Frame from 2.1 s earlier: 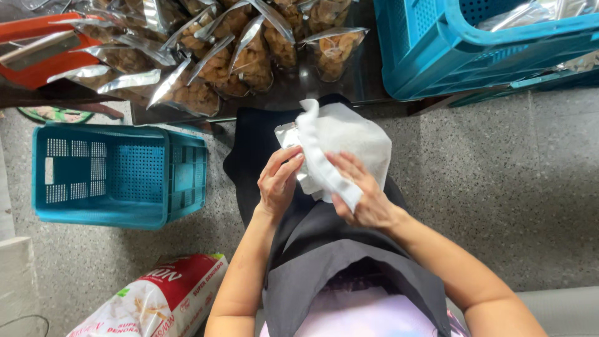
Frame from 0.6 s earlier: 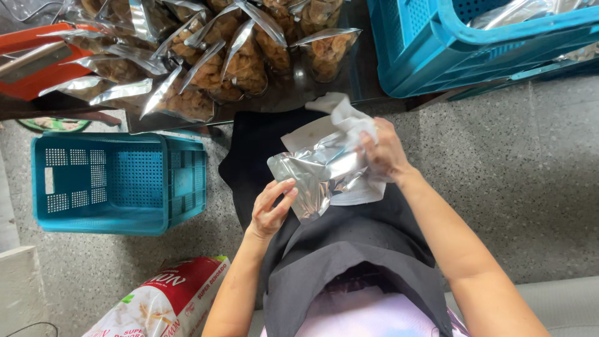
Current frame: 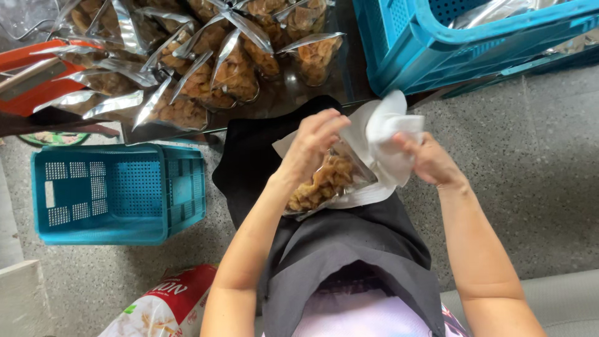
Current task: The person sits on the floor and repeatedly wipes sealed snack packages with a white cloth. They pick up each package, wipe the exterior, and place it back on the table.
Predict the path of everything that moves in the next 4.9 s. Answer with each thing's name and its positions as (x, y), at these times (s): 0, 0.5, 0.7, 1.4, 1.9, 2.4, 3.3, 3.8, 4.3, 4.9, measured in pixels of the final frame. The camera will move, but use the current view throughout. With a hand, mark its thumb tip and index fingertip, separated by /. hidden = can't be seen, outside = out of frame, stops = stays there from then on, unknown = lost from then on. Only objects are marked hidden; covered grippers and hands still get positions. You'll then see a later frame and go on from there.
white wiping cloth: (391, 136) (353, 142) (342, 132) (346, 134) (401, 141) (373, 131) (361, 139) (359, 139) (362, 129) (342, 117)
clear and silver pouch of brown snacks: (326, 178) (319, 172) (313, 164) (316, 164) (316, 160) (316, 158) (319, 159) stops
left hand: (334, 139)/(342, 120) (327, 128)/(330, 121) (316, 116)/(318, 109) (317, 118)/(320, 111) (329, 112)/(320, 108) (333, 114)/(325, 113) (337, 117)/(332, 118) (337, 118)/(331, 119) (333, 121)/(330, 113) (325, 118)/(323, 108)
right hand: (396, 136)/(383, 131) (344, 145)/(337, 139) (328, 125)/(327, 123) (334, 130)/(331, 128) (420, 119)/(403, 119) (380, 105)/(367, 110) (348, 127)/(344, 126) (346, 127)/(341, 128) (351, 115)/(346, 113) (335, 127)/(340, 121)

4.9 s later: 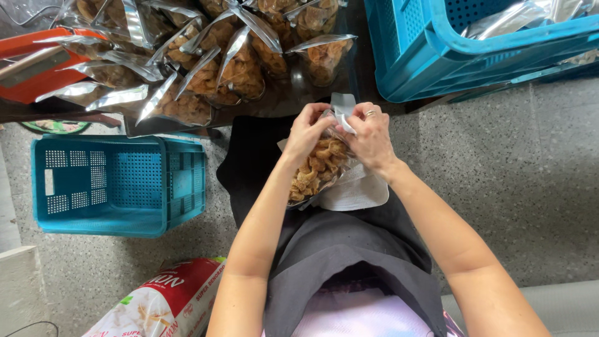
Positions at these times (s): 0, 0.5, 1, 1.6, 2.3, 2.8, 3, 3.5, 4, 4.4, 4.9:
white wiping cloth: (346, 117) (348, 121) (352, 129) (375, 159) (342, 166) (342, 166) (342, 166) (342, 166) (342, 166) (342, 166) (352, 170)
clear and silver pouch of brown snacks: (321, 164) (318, 168) (319, 167) (316, 187) (270, 83) (271, 69) stops
clear and silver pouch of golden snacks: hidden hidden hidden hidden hidden outside outside outside (356, 38) (264, 140) (254, 169)
left hand: (330, 119)/(328, 109) (324, 122)/(328, 120) (324, 118)/(324, 120) (324, 173)/(324, 165) (250, 80)/(249, 78) (266, 83)/(257, 56) (289, 94)/(286, 85) (291, 91)/(289, 74) (262, 101)/(291, 53) (236, 174)/(260, 153) (220, 184)/(228, 170)
right hand: (340, 129)/(345, 123) (332, 130)/(332, 118) (345, 143)/(342, 138) (364, 171)/(365, 165) (331, 135)/(323, 119) outside outside outside unknown

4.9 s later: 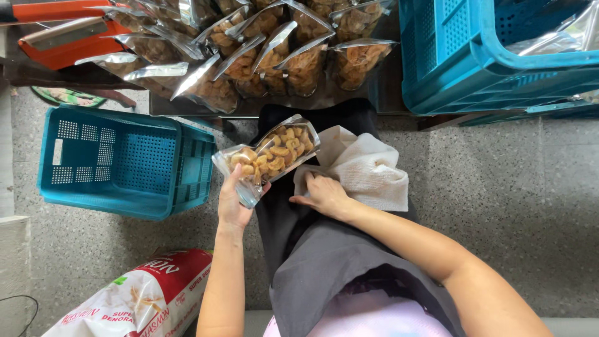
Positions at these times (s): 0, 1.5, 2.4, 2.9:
white wiping cloth: (365, 170) (374, 144) (396, 153) (399, 132)
clear and silver pouch of golden snacks: (270, 157) (330, 154) (338, 150) (327, 162)
left hand: (236, 165)/(244, 155) (303, 153)/(311, 149) (301, 156)/(306, 154) (306, 169)/(314, 163)
right hand: (293, 197)/(310, 183) (376, 133)/(374, 136) (394, 149)/(396, 121) (382, 183)/(361, 161)

